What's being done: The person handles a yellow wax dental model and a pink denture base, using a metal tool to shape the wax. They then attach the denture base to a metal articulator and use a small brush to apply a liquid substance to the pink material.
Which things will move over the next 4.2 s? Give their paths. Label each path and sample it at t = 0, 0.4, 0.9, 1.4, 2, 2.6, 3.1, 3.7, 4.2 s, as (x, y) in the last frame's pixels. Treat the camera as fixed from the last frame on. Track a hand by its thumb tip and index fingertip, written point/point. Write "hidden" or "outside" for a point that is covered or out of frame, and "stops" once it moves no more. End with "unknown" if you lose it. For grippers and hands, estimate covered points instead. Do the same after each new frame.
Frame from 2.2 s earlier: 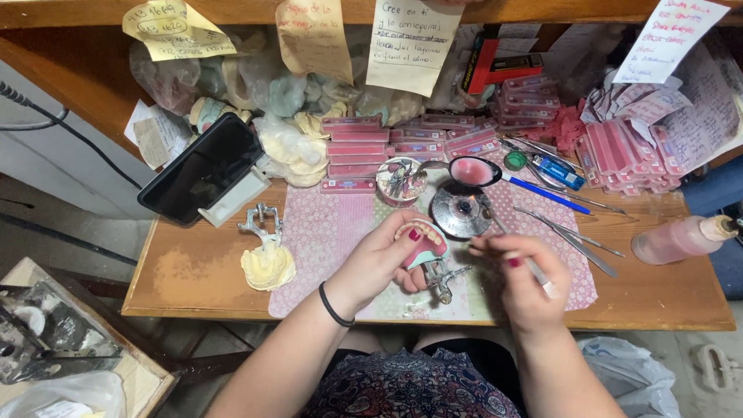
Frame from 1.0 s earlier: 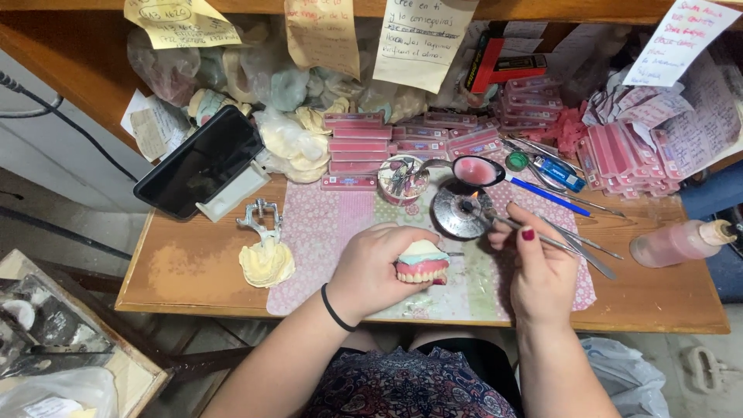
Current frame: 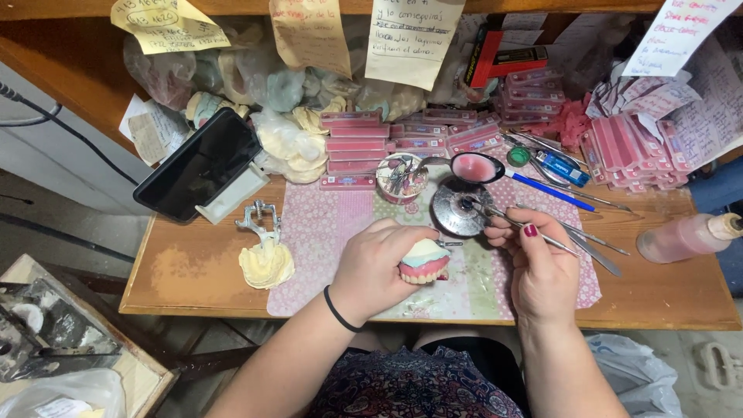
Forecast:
metal wax carving tool: (525, 228) (550, 208) (544, 204) (499, 270) (502, 279) (512, 272) (500, 280) (507, 291) (502, 300)
right hand: (528, 228)/(511, 214) (552, 206)/(539, 194) (559, 202)/(539, 194) (511, 270)/(494, 267) (513, 282)/(496, 275) (525, 268)/(508, 268) (508, 281)/(492, 275) (510, 298)/(496, 288) (508, 306)/(490, 294)

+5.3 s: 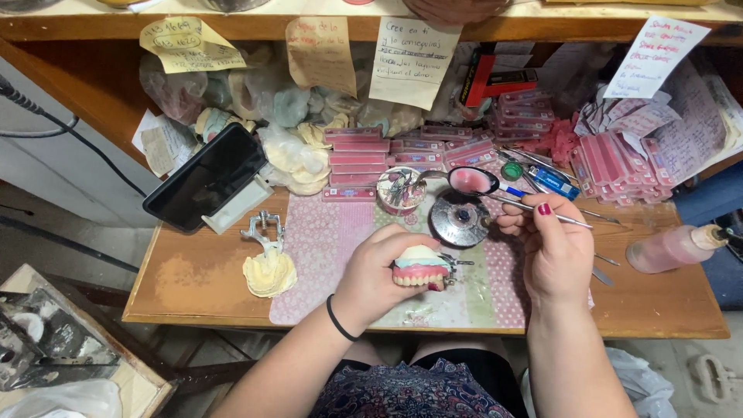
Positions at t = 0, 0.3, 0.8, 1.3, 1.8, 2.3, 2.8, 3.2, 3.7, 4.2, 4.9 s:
metal wax carving tool: (532, 209) (534, 217) (520, 222) (508, 281) (518, 292) (541, 285) (546, 203) (532, 206) (518, 268) (516, 296) (512, 302)
right hand: (543, 205)/(528, 200) (547, 216)/(529, 209) (537, 222)/(521, 217) (518, 284)/(503, 277) (524, 300)/(511, 292) (543, 287)/(533, 278) (552, 199)/(538, 196) (546, 203)/(531, 199) (534, 266)/(517, 260) (522, 305)/(510, 295) (517, 314)/(503, 302)

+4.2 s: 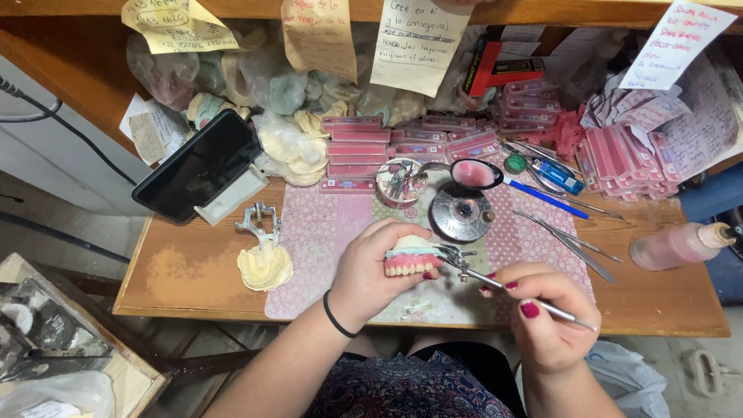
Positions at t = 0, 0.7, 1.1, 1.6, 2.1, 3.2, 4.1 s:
metal wax carving tool: (518, 294) (513, 300) (513, 290) (508, 283) (511, 287) (534, 203) (506, 267)
left hand: (423, 275)/(427, 238) (433, 274)/(428, 238) (428, 275)/(429, 240) (426, 279)/(429, 240) (429, 278)/(431, 242) (418, 251)/(410, 221) (405, 252)/(423, 237)
right hand: (523, 304)/(511, 293) (518, 313)/(504, 300) (519, 300)/(505, 290) (511, 289)/(494, 285) (517, 293)/(501, 287) (556, 201)/(531, 193) (528, 267)/(507, 264)

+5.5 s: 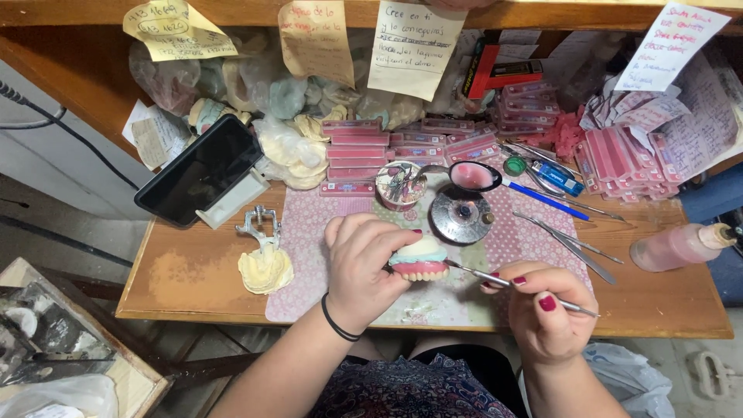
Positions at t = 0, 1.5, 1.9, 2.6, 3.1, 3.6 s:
metal wax carving tool: (520, 288) (535, 206) (523, 220) (499, 261) (508, 270) (492, 260)
left hand: (407, 262)/(416, 240) (415, 263)/(426, 248) (410, 243)/(433, 239) (406, 244)/(430, 236) (401, 244)/(430, 238) (400, 243)/(425, 235)
right hand: (536, 299)/(519, 287) (550, 201)/(531, 197) (547, 215)/(525, 212) (514, 262)/(497, 259) (517, 273)/(504, 268) (520, 256)/(503, 254)

